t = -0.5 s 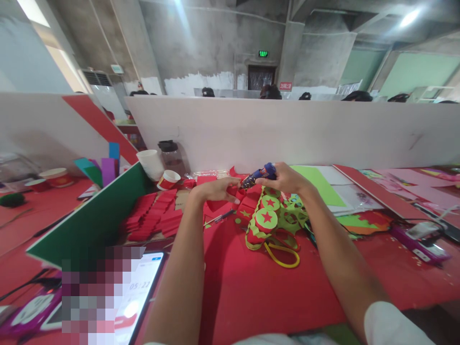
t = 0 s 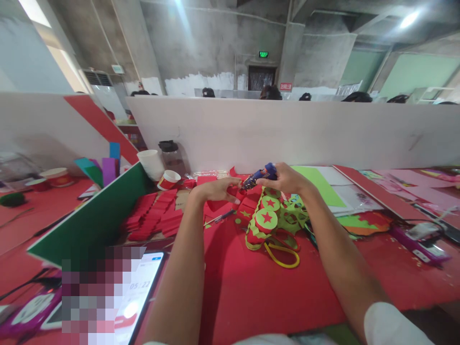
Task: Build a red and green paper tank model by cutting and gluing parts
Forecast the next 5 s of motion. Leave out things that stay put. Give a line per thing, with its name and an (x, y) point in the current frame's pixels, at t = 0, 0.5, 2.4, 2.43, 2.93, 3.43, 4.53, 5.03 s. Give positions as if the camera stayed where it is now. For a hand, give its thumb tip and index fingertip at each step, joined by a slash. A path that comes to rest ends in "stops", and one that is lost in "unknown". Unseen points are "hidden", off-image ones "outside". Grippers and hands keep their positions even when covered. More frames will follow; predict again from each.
red and green paper tank model: (260, 214) (260, 213) (268, 213) (267, 212) (232, 204) (234, 194) (233, 201) (234, 203)
blue hot glue gun: (262, 174) (264, 175) hidden hidden hidden hidden hidden (266, 198)
left hand: (240, 202)/(243, 194) (240, 203)/(246, 192) (241, 200)/(249, 192) (240, 199)/(247, 191) (219, 193)/(221, 186) (214, 195)/(215, 186) (215, 198)/(218, 189) (217, 197)/(221, 188)
right hand: (259, 184)/(265, 185) (260, 185)/(267, 186) (274, 195)/(267, 192) (273, 197)/(265, 193) (254, 199)/(248, 193) unknown

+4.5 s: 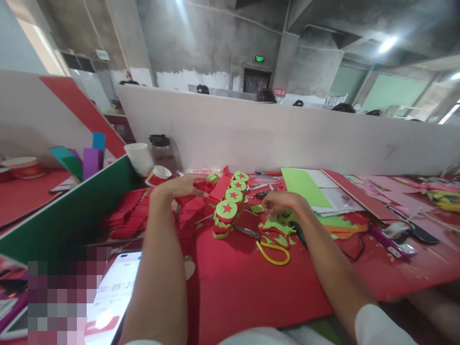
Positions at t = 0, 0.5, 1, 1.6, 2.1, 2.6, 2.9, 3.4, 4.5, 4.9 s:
right hand: (271, 218)/(269, 215) (228, 175)/(226, 175) (216, 182)/(215, 181) (216, 184)/(215, 183) (215, 182)/(215, 178) (212, 184)/(213, 178) (213, 182)/(216, 176) (216, 183)/(219, 177) (214, 190)/(217, 180) (218, 182)/(221, 175)

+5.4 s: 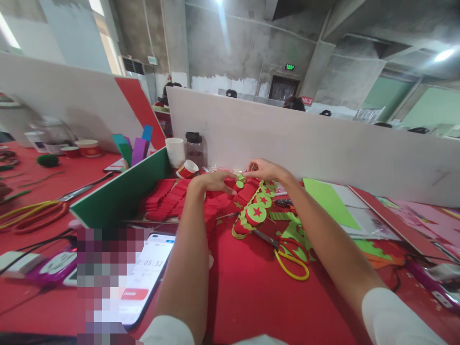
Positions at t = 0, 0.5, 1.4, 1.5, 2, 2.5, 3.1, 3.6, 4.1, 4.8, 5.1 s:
red and green paper tank model: (252, 206) (261, 208) (261, 220) (260, 219) (253, 214) (254, 209) (252, 205) (253, 203) (282, 172) (262, 184) (255, 189)
left hand: (234, 194)/(240, 185) (246, 173)/(250, 177) (251, 203)/(254, 197) (252, 202)/(253, 197) (258, 191)/(259, 189) (255, 185)/(254, 187) (252, 184)/(252, 184) (247, 183)/(247, 182) (240, 187)/(237, 185) (227, 203)/(229, 202) (221, 198)/(223, 197)
right hand: (244, 177)/(249, 174) (271, 187)/(269, 186) (276, 202)/(268, 193) (276, 203)/(267, 194) (275, 202)/(268, 184) (269, 193)/(265, 181) (266, 197)/(263, 179) (269, 195)/(264, 179) (298, 171)/(303, 162) (276, 181)/(278, 169) (267, 185)/(268, 172)

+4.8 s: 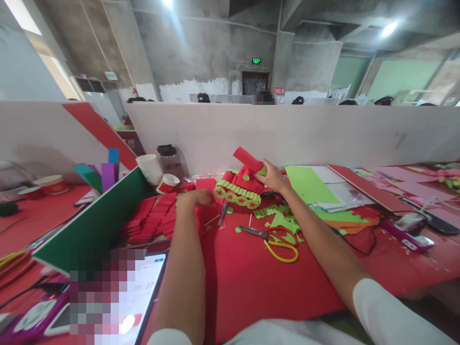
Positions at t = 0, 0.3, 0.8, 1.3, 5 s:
left hand: (213, 208)/(215, 206) (205, 204)/(207, 203) (208, 215)/(210, 211) (217, 240)/(216, 233) (228, 228)/(228, 228)
right hand: (254, 176)/(255, 164) (248, 182)/(247, 169) (250, 186)/(245, 166) (284, 186)/(281, 185) unknown

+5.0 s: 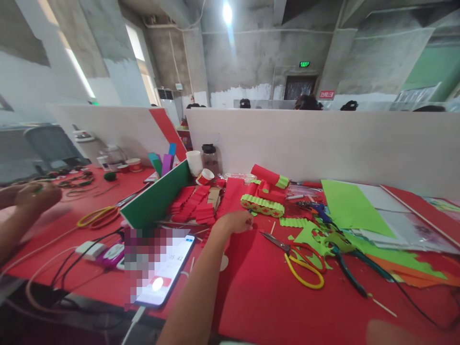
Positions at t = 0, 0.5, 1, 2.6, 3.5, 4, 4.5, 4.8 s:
gray-blue pen: (246, 217) (246, 217) (246, 217) (252, 207) (274, 200) (301, 202) (293, 208) (280, 220)
red paper sheet: hidden hidden hidden hidden hidden (257, 247) (257, 247) (270, 248)
left hand: (249, 230)/(249, 230) (247, 207)/(245, 200) (251, 210)/(249, 195) (254, 214)/(250, 212) (269, 207)/(273, 206) (247, 231)/(250, 222) (244, 220)/(248, 224) (257, 221)/(257, 225)

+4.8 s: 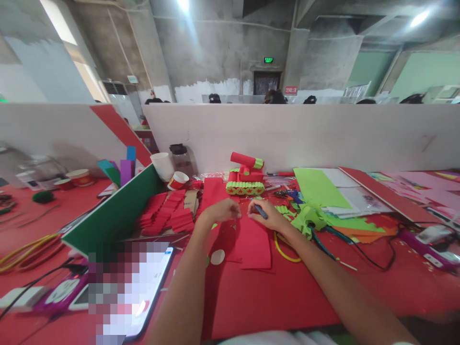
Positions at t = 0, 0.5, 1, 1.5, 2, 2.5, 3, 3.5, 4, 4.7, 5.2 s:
gray-blue pen: (261, 212) (259, 208) (251, 212) (250, 214) (250, 216) (251, 214) (251, 214) (251, 213) (269, 193) (266, 196) (262, 198)
left hand: (239, 217)/(240, 220) (234, 229)/(236, 230) (228, 226)/(228, 224) (235, 228)/(230, 227) (234, 228)/(231, 227) (235, 228)/(232, 227) (235, 229)/(232, 227) (235, 229)/(232, 227) (233, 211)/(240, 203) (248, 209)/(246, 204) (254, 205)/(252, 205)
right hand: (250, 216)/(250, 215) (248, 206)/(243, 205) (239, 220)/(244, 223) (243, 223)/(243, 225) (243, 224)/(245, 229) (243, 223)/(244, 227) (244, 224)/(245, 228) (244, 223)/(246, 228) (260, 194)/(260, 195) (258, 198)/(259, 201) (253, 201)/(253, 202)

